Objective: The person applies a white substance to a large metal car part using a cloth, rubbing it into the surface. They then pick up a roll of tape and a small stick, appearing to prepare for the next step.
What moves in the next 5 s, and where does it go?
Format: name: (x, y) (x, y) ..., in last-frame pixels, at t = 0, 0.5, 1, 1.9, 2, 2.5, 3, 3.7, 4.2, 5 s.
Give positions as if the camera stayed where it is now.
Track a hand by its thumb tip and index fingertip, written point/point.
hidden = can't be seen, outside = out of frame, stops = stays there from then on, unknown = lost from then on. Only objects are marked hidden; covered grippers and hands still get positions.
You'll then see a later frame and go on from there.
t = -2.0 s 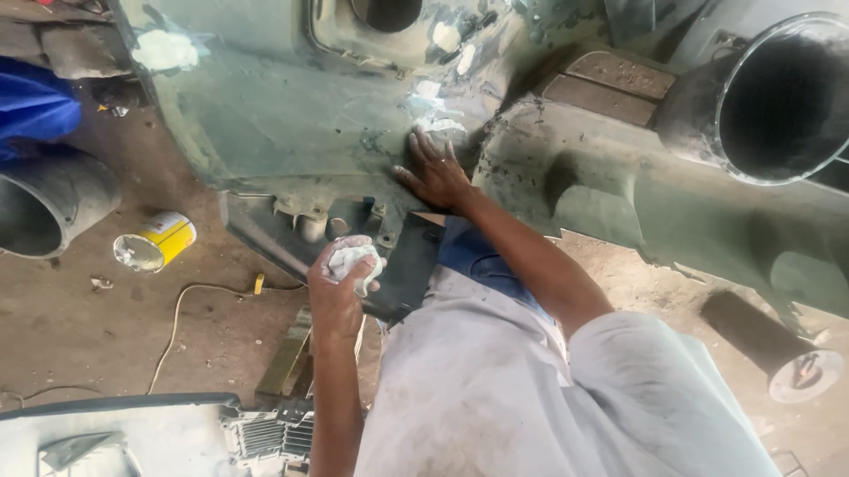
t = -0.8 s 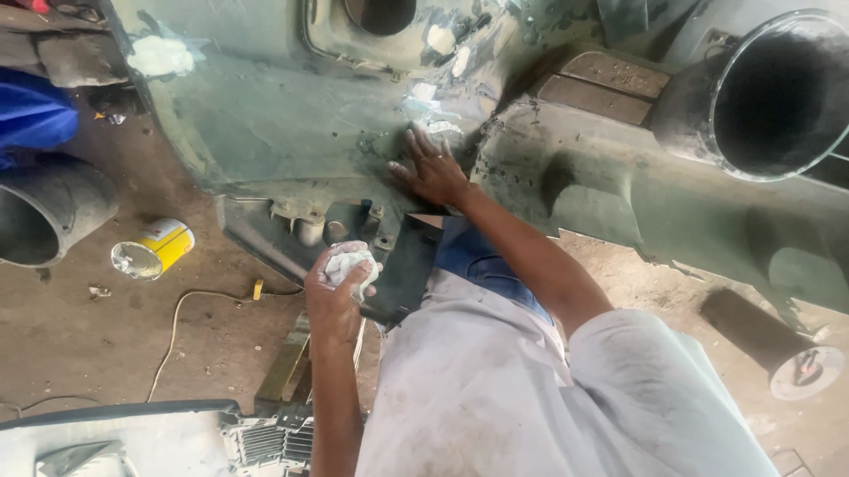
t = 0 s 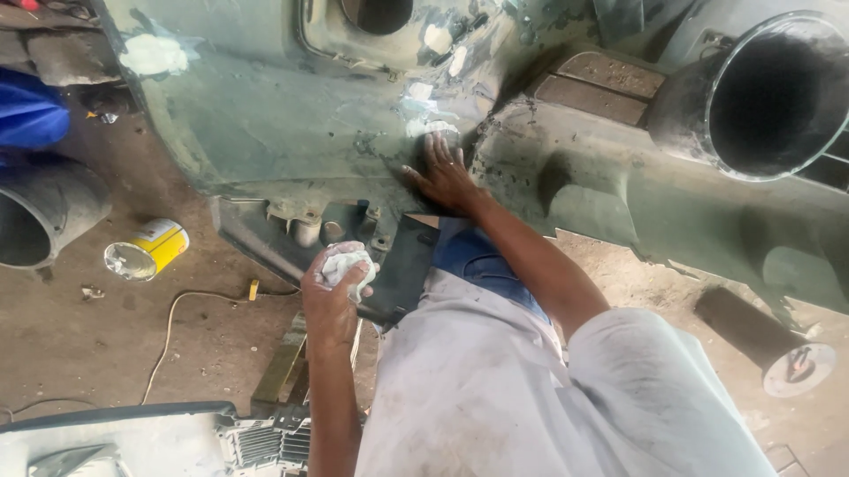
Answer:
right hand: (405, 173)/(428, 135) (404, 170)/(427, 127) (397, 173)/(418, 124) (402, 172)/(415, 130) (400, 171)/(414, 130) (396, 163)/(414, 121) (386, 161)/(410, 120) (398, 162)/(421, 119) (401, 158)/(419, 106) (436, 167)/(444, 121)

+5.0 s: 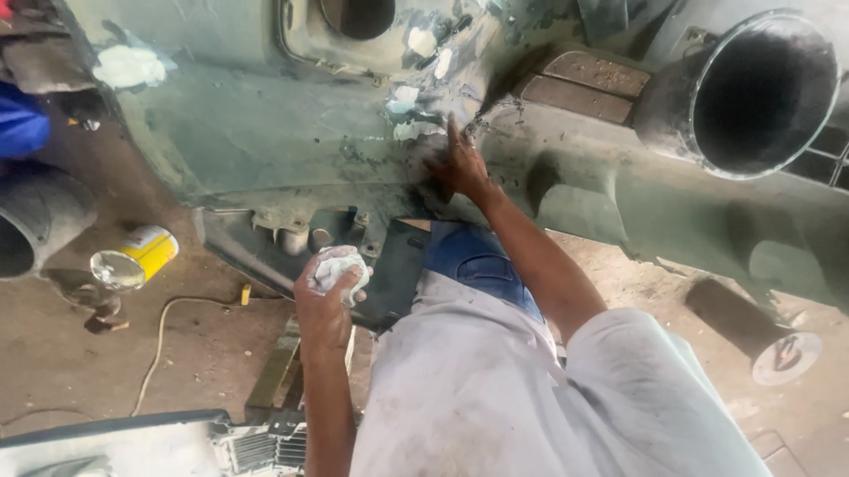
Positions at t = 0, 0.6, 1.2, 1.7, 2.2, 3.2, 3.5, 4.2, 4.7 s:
white putty lump: (340, 273) (345, 263) (345, 272) (337, 267) (338, 263) (335, 269) (334, 270) (322, 283) (324, 281)
left hand: (357, 267)/(347, 250) (363, 263)/(355, 245) (363, 269)/(354, 250) (357, 267)/(350, 248) (359, 262)/(350, 243) (356, 265)/(347, 247) (355, 267)/(346, 249) (341, 279)/(332, 261) (341, 279)/(331, 261)
right hand: (427, 165)/(433, 118) (422, 173)/(443, 117) (408, 175)/(419, 130) (420, 172)/(421, 135) (410, 161)/(414, 132) (754, 89)/(751, 86) (767, 84)/(764, 83) (508, 130)/(526, 100) (399, 174)/(417, 134)

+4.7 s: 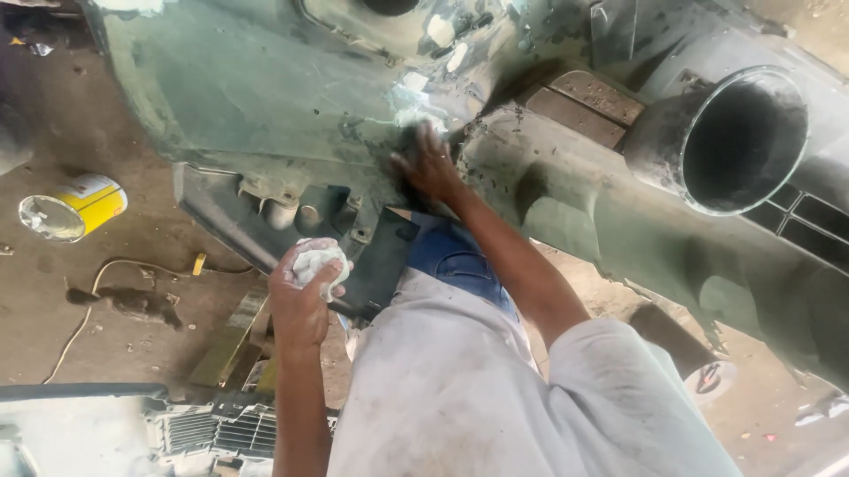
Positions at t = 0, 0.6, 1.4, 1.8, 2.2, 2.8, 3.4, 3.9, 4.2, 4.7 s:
white putty lump: (318, 264) (321, 268) (315, 267) (314, 265) (317, 261) (315, 265) (316, 266) (316, 268) (315, 265) (360, 233)
left hand: (337, 263)/(328, 244) (340, 264)/(329, 245) (335, 266)/(326, 247) (334, 264)/(325, 245) (337, 262)/(329, 241) (334, 264)/(327, 245) (337, 266)/(328, 248) (334, 267)/(325, 247) (336, 267)/(328, 247) (287, 217)/(315, 180)
right hand: (396, 165)/(419, 128) (401, 162)/(426, 129) (391, 163)/(406, 125) (379, 160)/(400, 122) (385, 166)/(403, 125) (391, 161)/(417, 125) (401, 171)/(388, 149) (405, 157)/(428, 116) (416, 156)/(440, 122) (350, 270)/(344, 195)

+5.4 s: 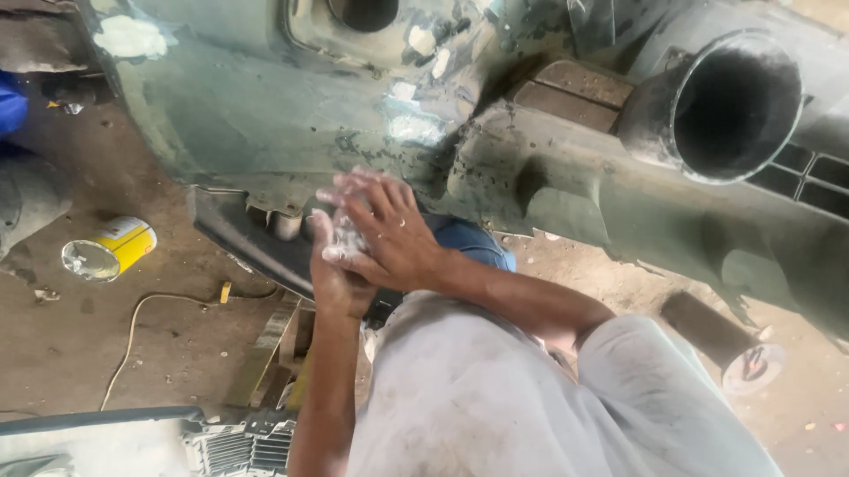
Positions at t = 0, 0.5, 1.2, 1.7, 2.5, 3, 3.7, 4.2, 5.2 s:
white putty lump: (348, 236) (357, 246) (360, 256) (360, 260) (365, 264) (340, 269) stops
left hand: (312, 224)/(351, 200) (349, 222)/(357, 216) (352, 232)/(368, 221) (356, 239)/(371, 225) (387, 268)/(371, 229) (350, 266)/(344, 236) stops
right hand: (330, 257)/(326, 192) (384, 241)/(368, 222) (387, 254)/(372, 236) (394, 259)/(379, 240) (392, 230)/(370, 209) (451, 132)/(447, 125) (450, 126)/(445, 130) (437, 150)/(432, 119) (435, 155)/(440, 123)

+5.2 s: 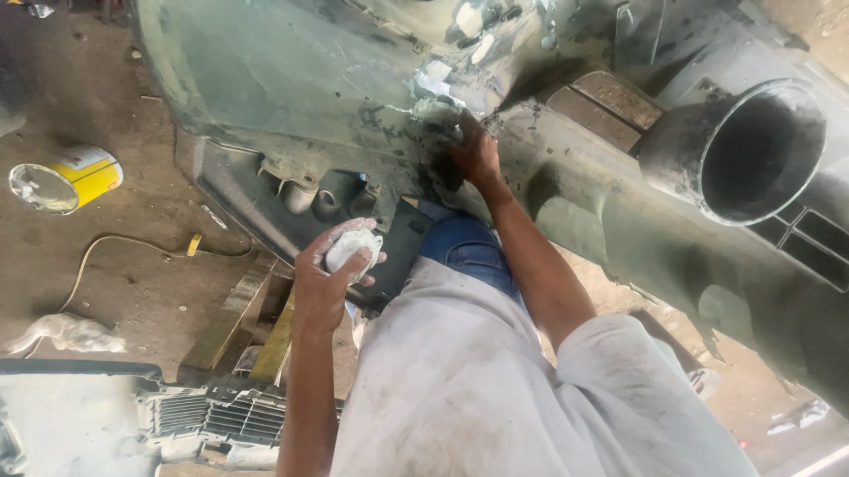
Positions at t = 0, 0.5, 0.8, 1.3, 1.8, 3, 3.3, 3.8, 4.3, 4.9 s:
white putty lump: (353, 250) (356, 251) (356, 250) (355, 254) (354, 256) (364, 247) (366, 249) (382, 253) (434, 291) (494, 321)
left hand: (369, 248)/(363, 220) (372, 252)/(365, 223) (372, 251)/(367, 221) (372, 255)/(366, 225) (371, 258)/(365, 228) (378, 253)/(373, 222) (385, 254)/(377, 224) (398, 252)/(388, 225) (449, 288)/(447, 257) (509, 313)/(495, 288)
right hand: (451, 144)/(462, 112) (447, 150)/(460, 115) (441, 148)/(454, 114) (434, 147)/(443, 120) (439, 161)/(451, 117) (425, 156)/(443, 118) (424, 156)/(438, 116) (423, 157)/(441, 123) (486, 294)/(482, 271) (508, 313)/(501, 302)

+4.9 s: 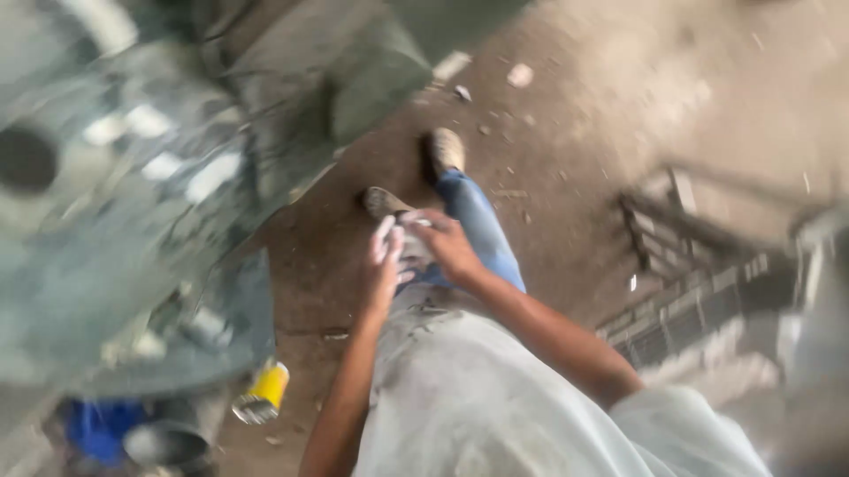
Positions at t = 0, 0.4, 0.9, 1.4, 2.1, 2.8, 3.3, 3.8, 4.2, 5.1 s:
white putty lump: (409, 245) (348, 292) (207, 463) outside outside outside outside outside outside (63, 364)
left hand: (389, 233)/(385, 220) (306, 279)/(343, 254) (200, 431)/(205, 417) outside outside outside outside outside outside (88, 359)/(101, 354)
right hand: (411, 225)/(401, 222) (329, 295)/(332, 291) outside (93, 472)/(104, 469) outside outside outside outside outside outside

